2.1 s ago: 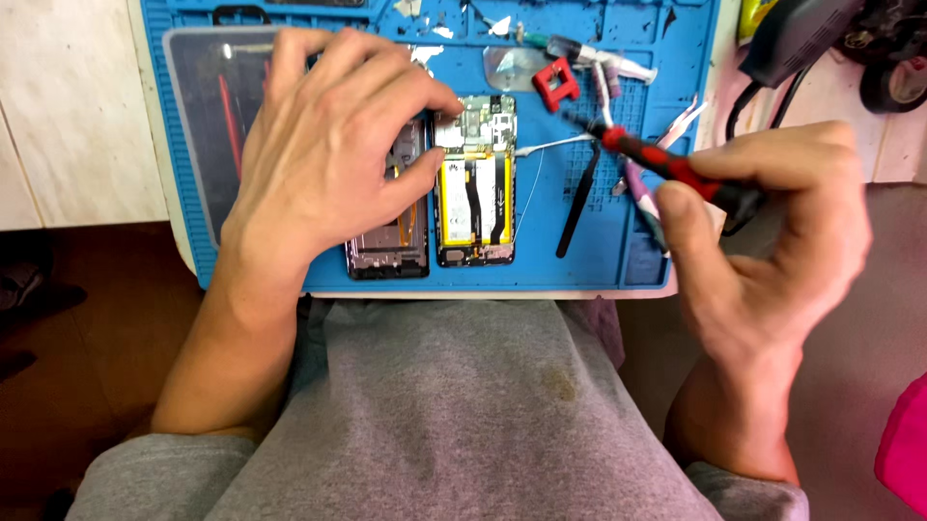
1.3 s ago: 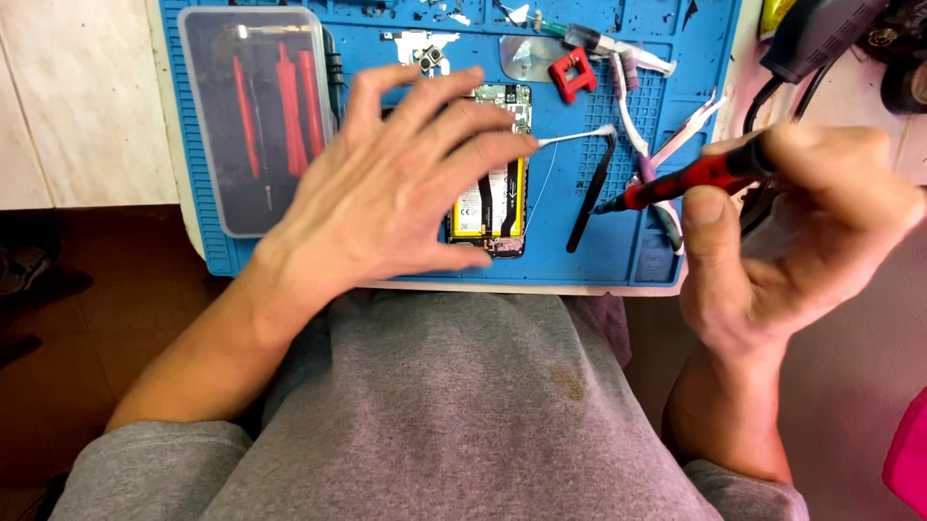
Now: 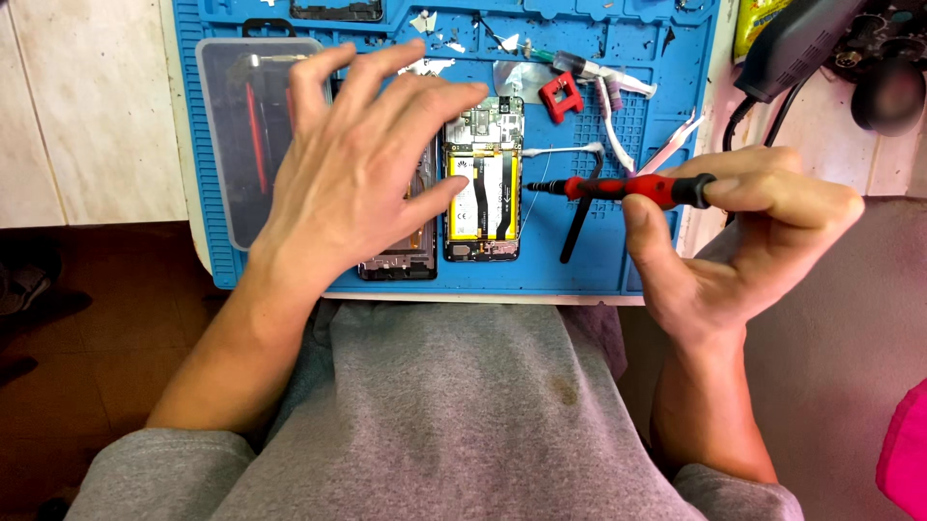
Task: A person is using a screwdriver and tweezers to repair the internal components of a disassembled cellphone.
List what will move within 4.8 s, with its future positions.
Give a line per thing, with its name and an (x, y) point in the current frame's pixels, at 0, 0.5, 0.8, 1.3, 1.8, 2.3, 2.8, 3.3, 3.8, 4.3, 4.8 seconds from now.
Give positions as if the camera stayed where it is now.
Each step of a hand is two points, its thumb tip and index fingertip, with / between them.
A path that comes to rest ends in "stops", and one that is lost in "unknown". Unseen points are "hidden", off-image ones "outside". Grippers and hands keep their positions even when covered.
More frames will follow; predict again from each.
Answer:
red and black screwdriver: (620, 190) (642, 158) (627, 188) (602, 225) (613, 231) (599, 233) (585, 232) (583, 232) (583, 235) (581, 235) (578, 241)
left hand: (462, 184)/(474, 95) (474, 195)/(481, 112) (469, 178)/(475, 115) stops
right hand: (630, 191)/(721, 206) (665, 153)/(777, 178) (648, 187)/(750, 193) (616, 223)/(702, 220) (635, 231)/(735, 234) (616, 231)/(697, 237) (598, 236)/(672, 235) (596, 235)/(664, 240) (595, 238)/(671, 238) (592, 235)/(665, 238) (590, 245)/(670, 244)

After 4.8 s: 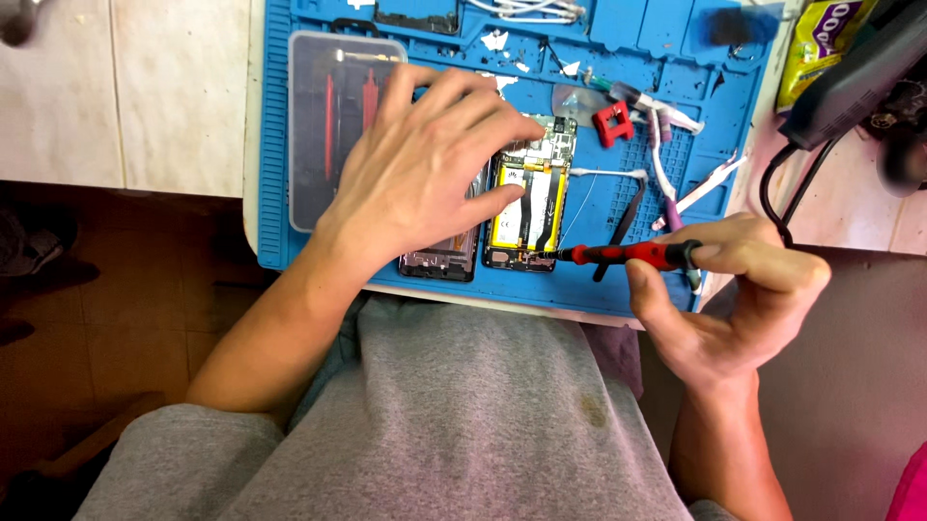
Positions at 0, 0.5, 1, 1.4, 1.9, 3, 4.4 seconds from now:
right hand: (636, 260)/(719, 265) (624, 267)/(696, 270) (622, 268)/(697, 269) (617, 270)/(690, 270) (600, 274)/(681, 266) (617, 269)/(700, 265) (647, 255)/(748, 263)

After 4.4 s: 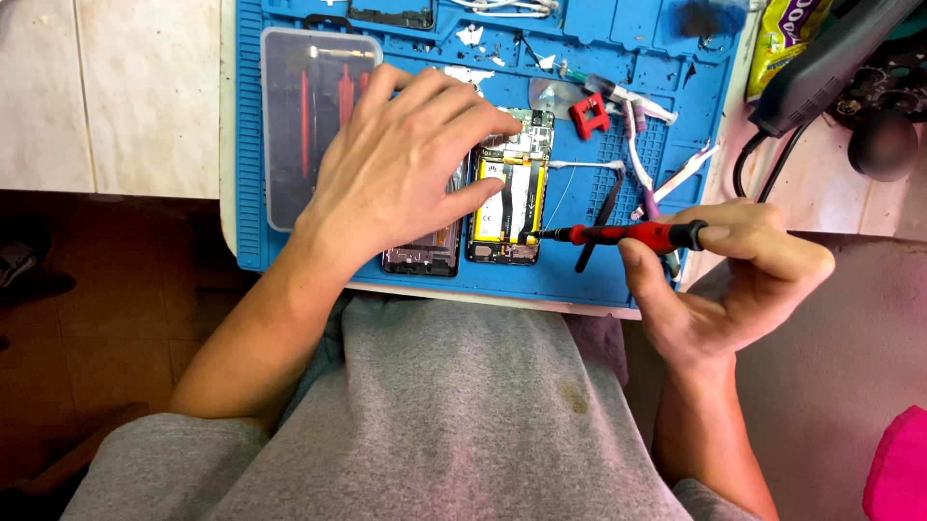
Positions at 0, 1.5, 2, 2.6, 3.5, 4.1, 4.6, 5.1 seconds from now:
red and black screwdriver: (620, 236) (608, 243) (604, 242) (578, 263) (553, 253) (558, 254) stops
right hand: (625, 242)/(721, 246) (612, 242)/(698, 245) (609, 243)/(698, 243) (576, 277)/(630, 285) (527, 300)/(590, 259) (544, 264)/(601, 264) (553, 268)/(598, 261) (555, 282)/(613, 272)

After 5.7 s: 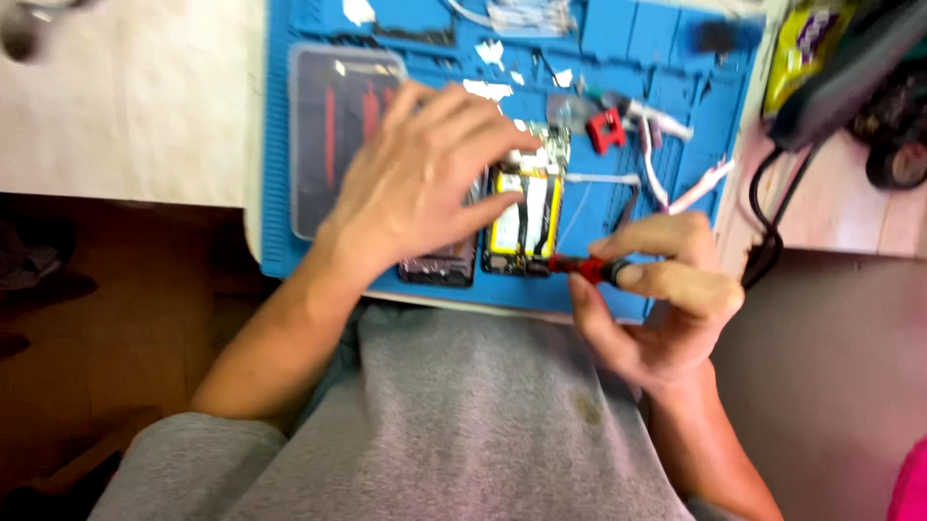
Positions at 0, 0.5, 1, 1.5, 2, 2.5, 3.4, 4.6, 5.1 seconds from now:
red and black screwdriver: (585, 268) (585, 282) (567, 280) (605, 304) (587, 299) (576, 290) (570, 278) (580, 271) (571, 272)
black curved tweezers: (620, 224) (620, 224) (620, 224) (613, 241) stops
left hand: (525, 200)/(534, 146) (593, 281)/(625, 273) (589, 290)/(580, 278) (588, 313)/(611, 310) (577, 314)/(589, 309) (560, 290)/(570, 291) (569, 285)/(566, 277) (576, 273)/(588, 267) (589, 274)/(575, 263)
right hand: (581, 273)/(640, 284) (594, 281)/(595, 288) (617, 278)/(670, 230) (594, 252)/(614, 225) (620, 257)/(629, 221) (617, 254)/(631, 236) (617, 256)/(626, 232) (616, 255)/(622, 231) (614, 254)/(619, 230)

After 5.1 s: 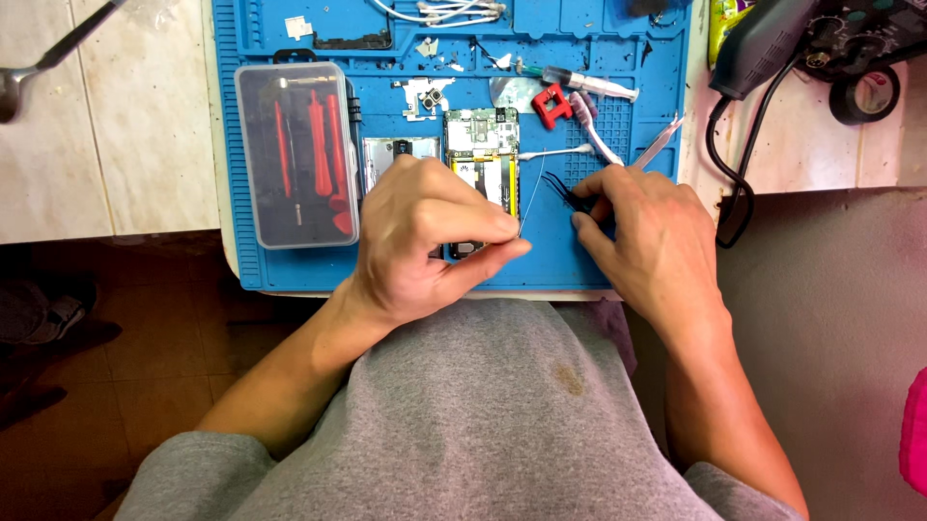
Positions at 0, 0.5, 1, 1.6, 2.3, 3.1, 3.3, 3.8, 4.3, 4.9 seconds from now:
red and black screwdriver: (507, 233) (502, 234) (514, 236) (524, 244) (505, 231) (490, 228) (508, 235) (513, 238) (503, 235) (476, 215)
left hand: (529, 234)/(504, 223) (524, 240)/(512, 216) (517, 241)/(517, 236) (524, 243)/(525, 238) (502, 230)/(498, 225) (502, 238)/(480, 219) (505, 239)/(503, 236) (524, 247)/(512, 237) (514, 262)/(496, 235) (487, 239)/(450, 204)

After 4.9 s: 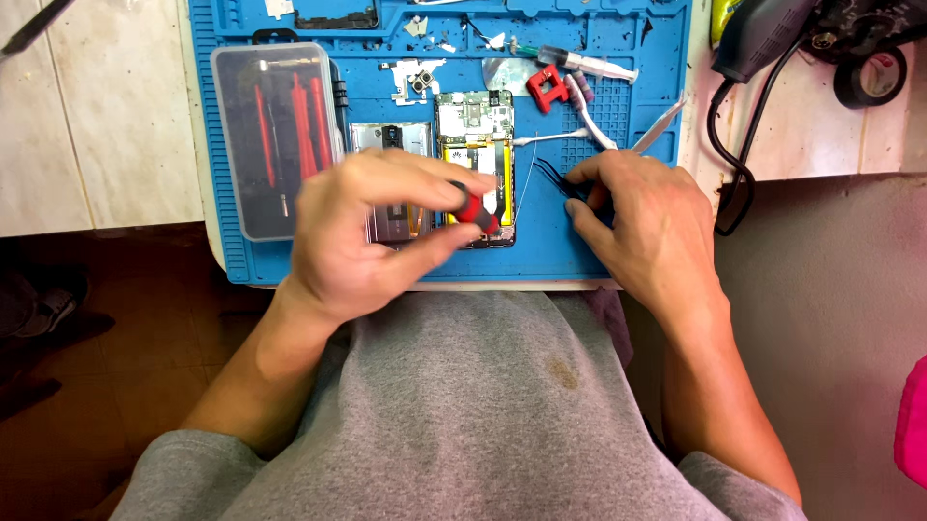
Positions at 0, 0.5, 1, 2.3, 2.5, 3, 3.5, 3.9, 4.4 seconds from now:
red and black screwdriver: (471, 208) (353, 122) (320, 98) (328, 102) (330, 101) (334, 103) (333, 103) (326, 96) (334, 101)
black curved tweezers: (579, 194) (582, 199) (580, 187) (547, 202) (541, 202) (535, 202) (536, 203) (556, 188) (548, 189)
left hand: (483, 233)/(443, 197) (317, 116)/(248, 64) (263, 87)/(198, 42) (274, 89)/(213, 44) (278, 90)/(214, 45) (285, 92)/(218, 49) (283, 91)/(217, 53) (280, 87)/(213, 47) (288, 89)/(222, 50)
right hand: (577, 204)/(574, 179) (572, 204)/(583, 193) (575, 195)/(590, 183) (531, 203)/(538, 196) (525, 205)/(533, 198) (521, 205)/(529, 198) (521, 204)/(531, 207) (546, 191)/(558, 197) (546, 190)/(548, 196)

